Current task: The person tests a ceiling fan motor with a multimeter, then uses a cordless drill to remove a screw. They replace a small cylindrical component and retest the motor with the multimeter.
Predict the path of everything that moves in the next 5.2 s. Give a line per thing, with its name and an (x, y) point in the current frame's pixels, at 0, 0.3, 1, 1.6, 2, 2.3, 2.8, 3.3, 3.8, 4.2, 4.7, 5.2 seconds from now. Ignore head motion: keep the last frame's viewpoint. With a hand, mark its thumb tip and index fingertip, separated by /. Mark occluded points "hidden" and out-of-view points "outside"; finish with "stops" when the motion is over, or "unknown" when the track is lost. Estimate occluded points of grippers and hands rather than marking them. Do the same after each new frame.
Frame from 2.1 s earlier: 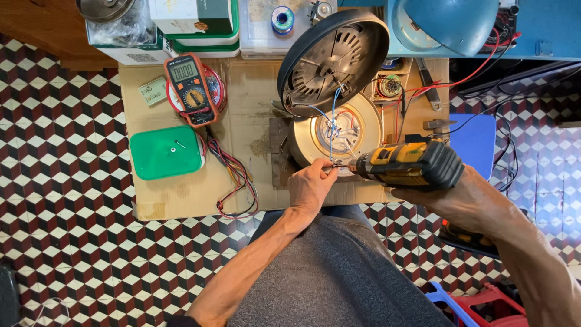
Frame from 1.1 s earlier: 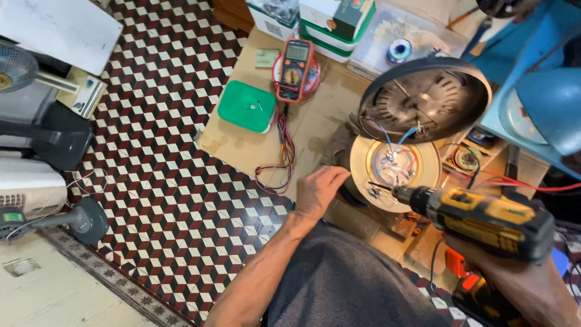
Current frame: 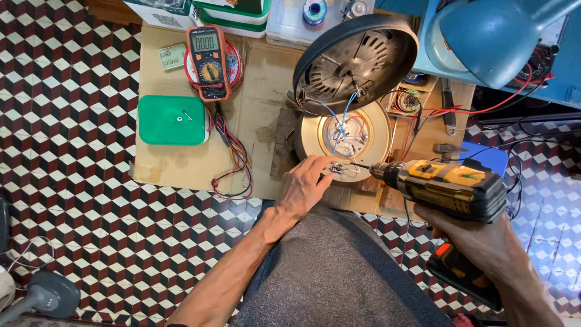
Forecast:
yellow and black cordless drill: (447, 191) (435, 191) (424, 176) (419, 177) (421, 175) (425, 174) (455, 203) (458, 211) (423, 179) stops
small round thermostat component: (336, 168) (336, 168) hidden hidden hidden hidden (349, 160) (361, 168) (364, 164) (364, 164) (340, 165) (359, 158)
left hand: (332, 175)/(332, 161) (340, 174)/(339, 163) (339, 177)/(340, 166) (342, 175)/(346, 165) (351, 169)/(350, 163) (352, 168)/(351, 163) (352, 166)/(349, 164) (356, 170)/(353, 168) (352, 156)/(351, 155) (351, 153)/(351, 155) (199, 130)/(202, 131) (261, 135)/(265, 130)
right hand: (418, 209)/(429, 196) (408, 211)/(420, 194) (407, 204)/(406, 176) (397, 204)/(396, 169) (398, 199)/(403, 165) (404, 201)/(412, 171) (421, 217)/(433, 204) (454, 197)/(455, 192) (409, 190)/(420, 190) (359, 168)/(359, 158) (348, 171)/(348, 158) (363, 167)/(361, 160)

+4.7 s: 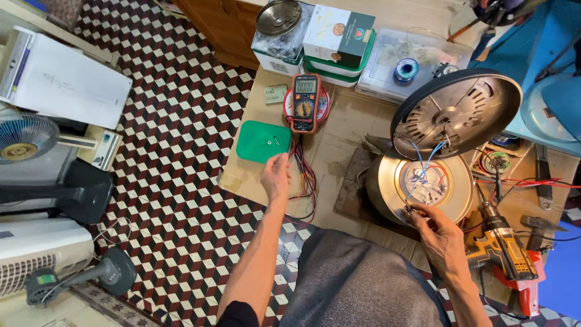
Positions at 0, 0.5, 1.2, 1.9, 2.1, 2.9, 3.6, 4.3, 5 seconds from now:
small round thermostat component: (409, 209) (427, 209) (450, 200) (460, 192) (461, 192) (458, 190) (458, 190) (457, 190) (438, 191)
left hand: (284, 156)/(285, 158) (336, 169)/(339, 166) (453, 206)/(450, 197) (465, 198)/(459, 190) (466, 197)/(459, 189) (463, 195)/(455, 187) (463, 195)/(455, 188) (462, 195)/(454, 188) (435, 190)/(433, 193)
right hand: (414, 218)/(415, 207) (431, 218)/(429, 211) (458, 205)/(446, 206) (465, 198)/(454, 205) (465, 197)/(455, 204) (463, 197)/(455, 201) (464, 196)/(454, 200) (462, 196)/(454, 200) (449, 201)/(438, 198)

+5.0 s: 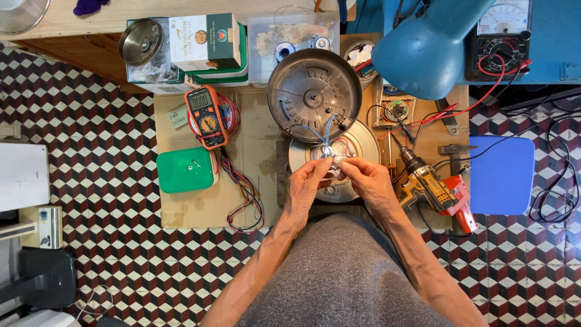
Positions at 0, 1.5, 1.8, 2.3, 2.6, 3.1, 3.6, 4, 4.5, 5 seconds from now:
small round thermostat component: (333, 161) (327, 166) (328, 168) (329, 169) stops
right hand: (345, 166)/(338, 166) (335, 175)/(339, 174) (335, 176)/(339, 174) (333, 177)/(334, 172) (331, 179)/(332, 179) (332, 182)/(334, 183) (334, 178)/(332, 178) (335, 179)/(334, 178) (334, 175)/(330, 173) (336, 172)/(332, 179)

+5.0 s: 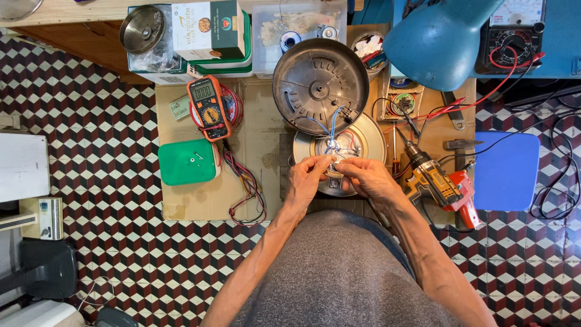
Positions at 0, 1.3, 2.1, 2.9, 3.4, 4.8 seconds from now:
small round thermostat component: (333, 164) (347, 156) (351, 152) (350, 155) (351, 154) (356, 166)
left hand: (328, 159)/(332, 159) (343, 164)/(340, 155) (348, 155)/(344, 152) (343, 159)/(343, 152) (344, 156)/(342, 153) (351, 173)/(354, 154)
right hand: (341, 164)/(337, 171) (355, 158)/(355, 164) (356, 151)/(359, 163) (355, 154)/(363, 167) (355, 150)/(357, 161) (370, 165)/(365, 168)

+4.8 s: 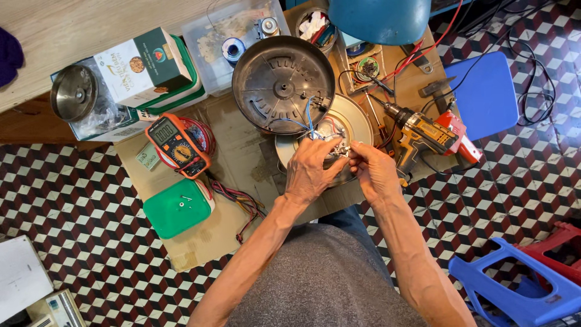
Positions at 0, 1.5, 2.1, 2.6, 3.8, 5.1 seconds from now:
left hand: (344, 160)/(340, 140) (343, 142)/(345, 140) (343, 142)/(343, 140) (343, 143)/(344, 140) (332, 163)/(331, 140) (296, 164)/(300, 149)
right hand: (358, 144)/(355, 148) (355, 137)/(349, 139) (355, 135)/(351, 139) (355, 137)/(350, 139) (374, 160)/(369, 154) (347, 160)/(348, 147)

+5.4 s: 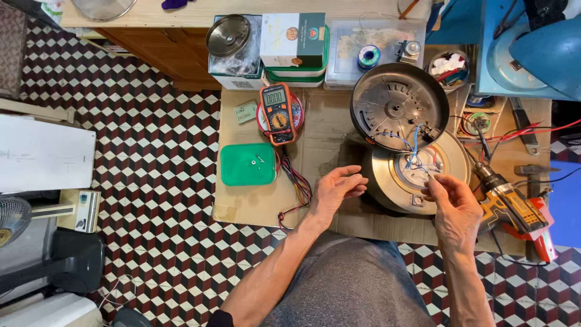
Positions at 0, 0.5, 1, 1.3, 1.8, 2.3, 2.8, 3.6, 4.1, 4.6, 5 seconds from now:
left hand: (355, 176)/(358, 168) (403, 173)/(405, 168) (432, 175)/(437, 167) (427, 181)/(429, 173) (425, 183)/(423, 178) stops
right hand: (434, 183)/(434, 177) (446, 180)/(434, 182) (443, 179)/(441, 172) (438, 183)/(436, 172) stops

